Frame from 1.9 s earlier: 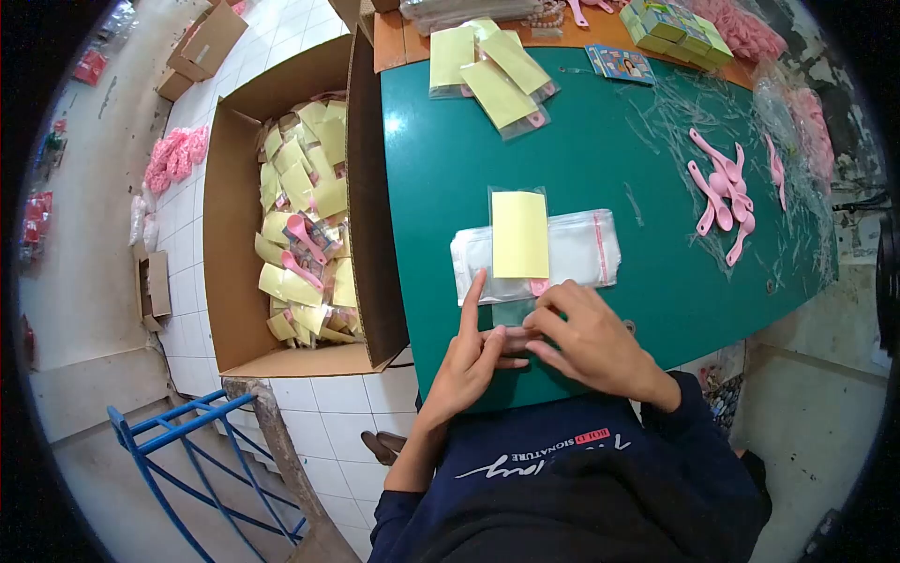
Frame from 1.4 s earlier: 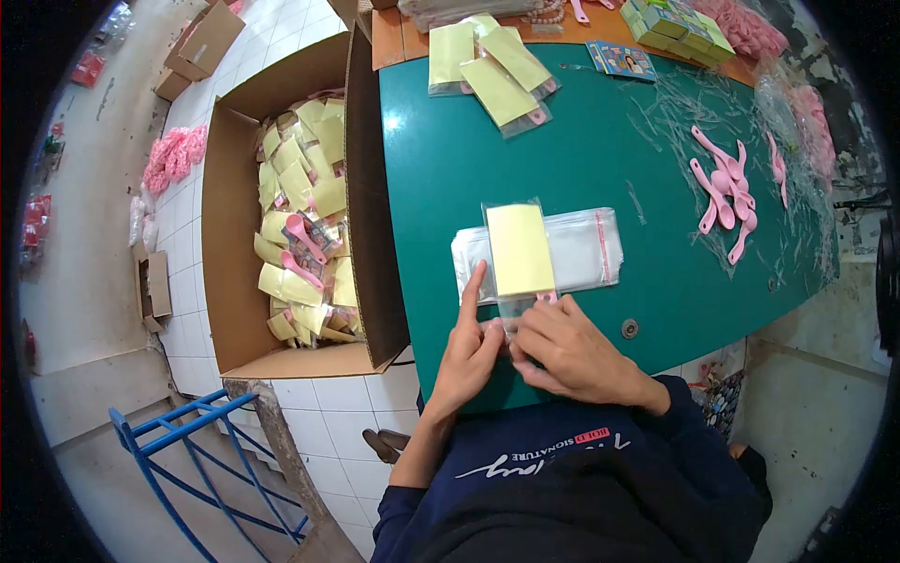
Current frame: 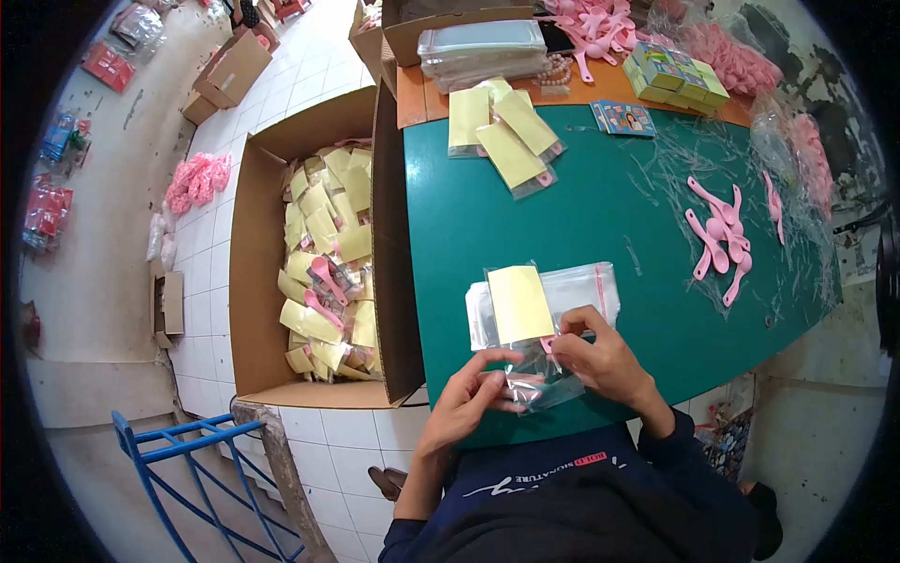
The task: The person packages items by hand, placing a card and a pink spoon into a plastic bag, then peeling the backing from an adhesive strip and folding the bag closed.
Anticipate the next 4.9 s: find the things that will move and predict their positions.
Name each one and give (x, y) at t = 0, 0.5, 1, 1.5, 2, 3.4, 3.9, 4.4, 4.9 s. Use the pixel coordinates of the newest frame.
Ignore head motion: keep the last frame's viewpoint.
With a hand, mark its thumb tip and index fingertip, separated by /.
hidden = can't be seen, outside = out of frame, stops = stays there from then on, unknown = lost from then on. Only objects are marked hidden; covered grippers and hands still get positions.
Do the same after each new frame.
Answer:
clear bag packed with yellow card and pink spoon: (526, 327) (524, 319) (522, 321) (526, 195) (514, 155) stops
clear plastic bag: hidden hidden hidden (564, 306) (566, 303) (563, 306) (567, 297) (565, 292) (553, 277)
pink plastic spoon: hidden hidden hidden hidden hidden (642, 271) (618, 277) (571, 311) (548, 309)
left hand: (501, 374)/(522, 365) (518, 373)/(510, 365) (512, 360)/(499, 353) (532, 253)/(511, 213) (563, 293)/(566, 270) (568, 300)/(563, 268) (574, 289)/(574, 250) (554, 290)/(578, 284) (530, 260)/(560, 257)
right hand: (555, 362)/(554, 346) (563, 358)/(564, 353) (560, 345)/(561, 337) (610, 262)/(607, 221) (715, 220)/(714, 208) (680, 251)/(701, 238) (643, 253)/(665, 230) (638, 112)/(624, 118) (649, 99)/(656, 94)

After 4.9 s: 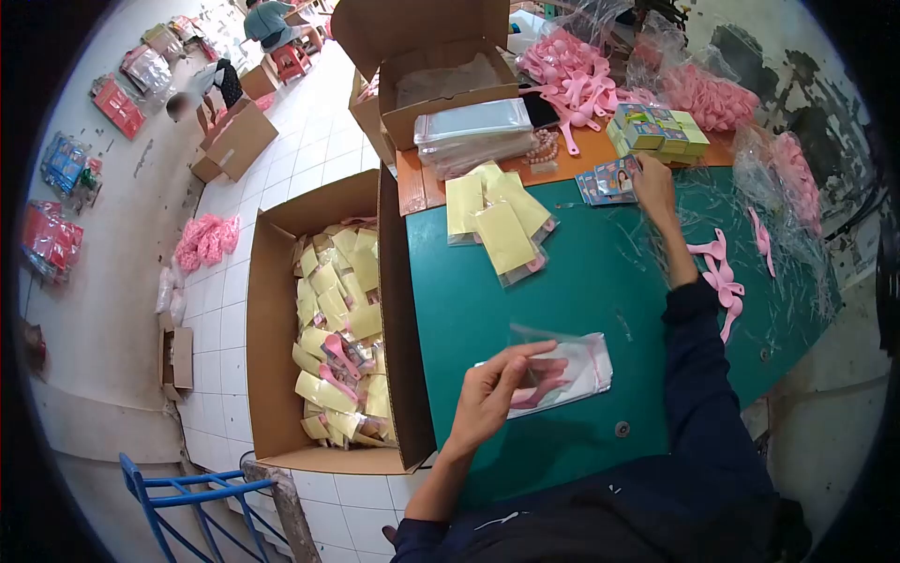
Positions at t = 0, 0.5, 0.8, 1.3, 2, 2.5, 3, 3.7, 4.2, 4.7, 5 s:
clear plastic bag: (543, 362) (546, 381) (541, 382) (534, 379) (555, 377) (550, 362) (557, 347) (537, 361) (540, 369) (540, 370) (544, 384)
pink plastic spoon: (539, 390) (536, 387) (527, 391) (522, 389) (546, 389) (536, 368) (550, 347) (553, 380) (555, 385) (555, 390) (561, 399)
picture card with yellow back: (610, 180) (592, 325) (585, 326) (569, 345) (560, 364) (540, 353) (551, 339) (534, 346) (535, 348) (536, 351) (540, 361)
left hand: (521, 351)/(548, 344) (536, 357)/(556, 359) (525, 362)/(548, 359) (512, 362)/(532, 363) (556, 371)/(551, 309) (519, 390)/(495, 314) (520, 394)/(486, 344) (520, 424)/(505, 384) (529, 412)/(525, 382) (528, 418)/(540, 411) (526, 425)/(520, 407)
right hand: (631, 165)/(638, 158) (627, 314)/(621, 301) (622, 319)/(618, 303) (596, 337)/(592, 327) (585, 370)/(587, 349) (576, 346)/(584, 334) (577, 377)/(582, 355) (542, 439)/(543, 427) (656, 366)/(657, 351) (567, 412)/(558, 386) (569, 411)/(569, 395)

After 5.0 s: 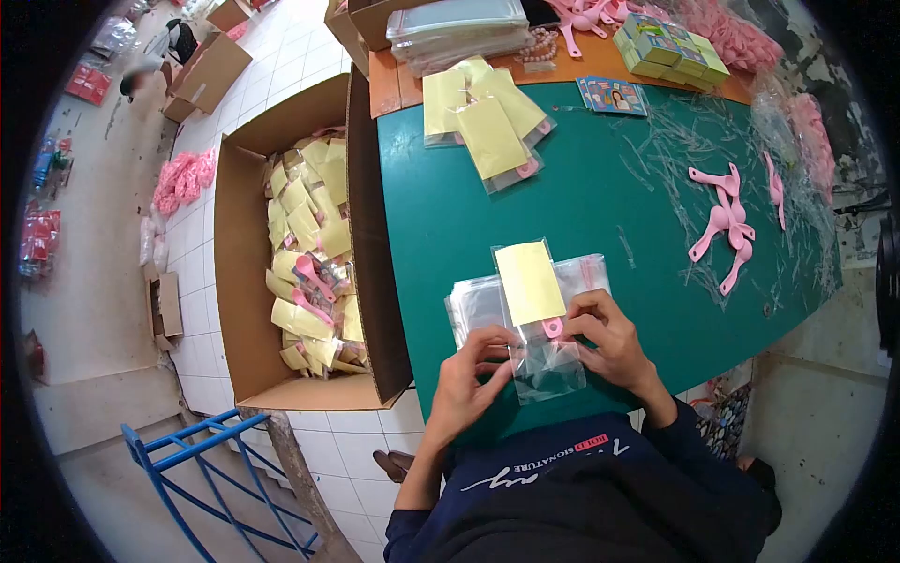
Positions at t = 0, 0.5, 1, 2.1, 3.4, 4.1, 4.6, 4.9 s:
clear plastic bag: (534, 310) (531, 304) (528, 306) (473, 180) stops
pink plastic spoon: (553, 328) (552, 345) (551, 345) (505, 204) stops
picture card with yellow back: (530, 283) (531, 299) (528, 300) (469, 175) stops
clear plastic bag: hidden hidden hidden (559, 290) (561, 292) (516, 278) (519, 283) (526, 293)
pink plastic spoon: hidden hidden hidden (759, 213) (599, 276) (509, 289) (516, 292) (523, 302)
picture card with yellow back: hidden hidden hidden hidden hidden (615, 96) (595, 163) (608, 209)
left hand: (512, 360)/(506, 338) (520, 356)/(512, 351) (512, 347)/(501, 334) (559, 280)/(556, 261) (566, 274)/(575, 254) (479, 251)/(515, 249) (502, 232)/(531, 233) (521, 246)/(546, 245)
right hand: (563, 345)/(563, 328) (564, 338)/(567, 331) (559, 331)/(559, 320) (770, 208)/(766, 198) (623, 253)/(650, 225) (625, 94)/(635, 88) (638, 135)/(634, 124) (658, 174)/(656, 168)

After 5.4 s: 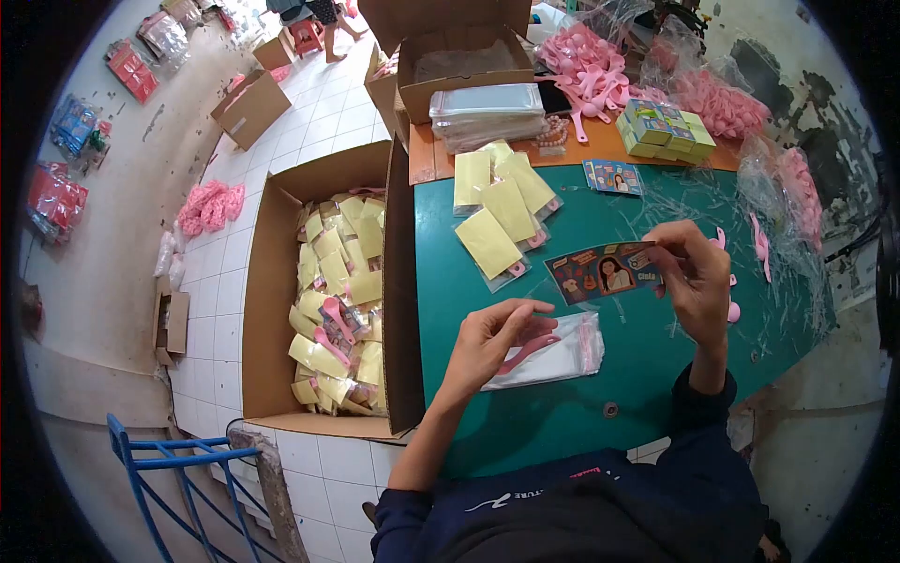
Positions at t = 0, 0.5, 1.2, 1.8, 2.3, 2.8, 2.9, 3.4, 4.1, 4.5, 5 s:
clear plastic bag: (532, 345) (539, 342) (552, 353) (546, 364) (545, 360) (552, 344) (558, 330) (537, 361) (532, 349) (533, 354) (536, 360)
pink plastic spoon: (526, 352) (532, 353) (543, 364) (548, 374) (542, 372) (548, 346) (548, 356) (547, 401) hidden hidden (548, 380)
picture card with yellow back: (605, 272) (596, 310) (546, 350) (541, 358) (539, 354) (549, 336) (550, 316) (538, 350) (534, 337) stops
left hand: (529, 305)/(548, 311) (536, 317)/(550, 320) (521, 377)/(514, 311) (520, 385)/(513, 328) (511, 377)/(513, 352) (511, 346)/(479, 309) (517, 363)/(502, 329) (544, 400)/(551, 375) (492, 404)/(527, 411) (509, 407)/(518, 424) (516, 392)/(536, 400)
right hand: (648, 260)/(647, 247) (635, 289)/(635, 278) (600, 339)/(594, 328) (589, 358)/(593, 354) (593, 359)/(584, 346) (593, 351)/(590, 338) (584, 362)/(581, 341) (553, 358)/(560, 316) (524, 414)/(526, 396) (524, 431)/(528, 418) (638, 389)/(638, 374)

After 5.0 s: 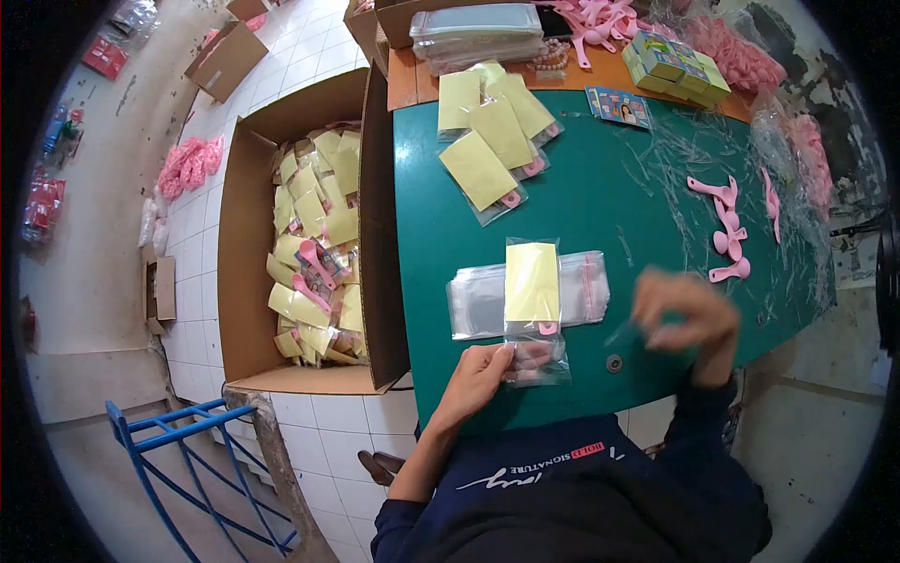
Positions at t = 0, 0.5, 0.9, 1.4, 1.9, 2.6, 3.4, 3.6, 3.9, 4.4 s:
clear plastic bag: (534, 305) (541, 321) (538, 312) (535, 308) (532, 295) (502, 149) stops
pink plastic spoon: (547, 328) (558, 338) (560, 347) (559, 349) (560, 337) (513, 199) stops
picture card with yellow back: (532, 281) (535, 295) (536, 303) (533, 304) (530, 291) (502, 148) stops
pink plastic spoon: hidden hidden hidden hidden hidden hidden (746, 210) (707, 199) (635, 241) (603, 260)
left hand: (512, 343)/(534, 352) (516, 372)/(542, 360) (534, 369)/(526, 359) (528, 353)/(515, 344) (526, 342)/(527, 300) (556, 287)/(563, 259) (559, 265)/(553, 254) (561, 265)/(550, 252) (557, 274)/(555, 252) (570, 272)/(575, 267)
right hand: (654, 349)/(654, 331) (568, 354)/(568, 337) (575, 356)/(579, 343) (573, 327)/(579, 325) (580, 320)/(575, 294) (742, 242)/(750, 236) (761, 204)/(758, 193) (730, 211)/(725, 196) (685, 217)/(682, 208) (649, 232)/(648, 225)

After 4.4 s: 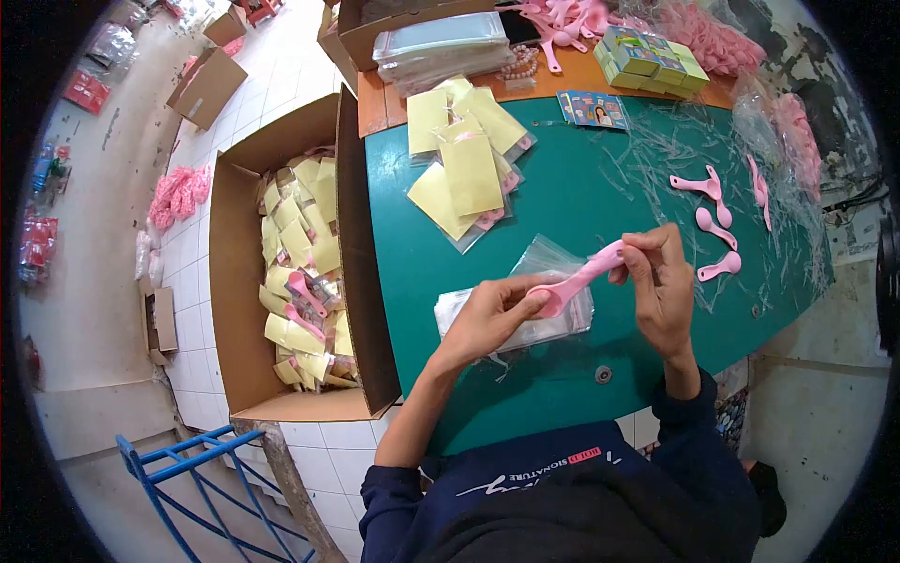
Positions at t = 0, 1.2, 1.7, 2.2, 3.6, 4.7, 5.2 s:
clear plastic bag: (534, 303) (517, 354) (507, 322) (511, 330) (565, 233) (518, 296) (513, 289)
pink plastic spoon: (577, 281) (509, 352) (506, 330) (500, 336) (569, 247) hidden hidden
picture card with yellow back: hidden (592, 108) (569, 216) (570, 281) (560, 226) (506, 270) (508, 270)
left hand: (547, 294)/(554, 285) (503, 331)/(521, 337) (507, 287)/(532, 280) (508, 294)/(531, 293) (510, 251)/(485, 188) (510, 356)/(487, 306) (504, 346)/(486, 303)
right hand: (623, 249)/(623, 241) (603, 105)/(618, 100) (604, 196)/(606, 184) (612, 249)/(608, 233) (604, 220)/(613, 210) (523, 316)/(520, 292) (527, 369)/(528, 353)

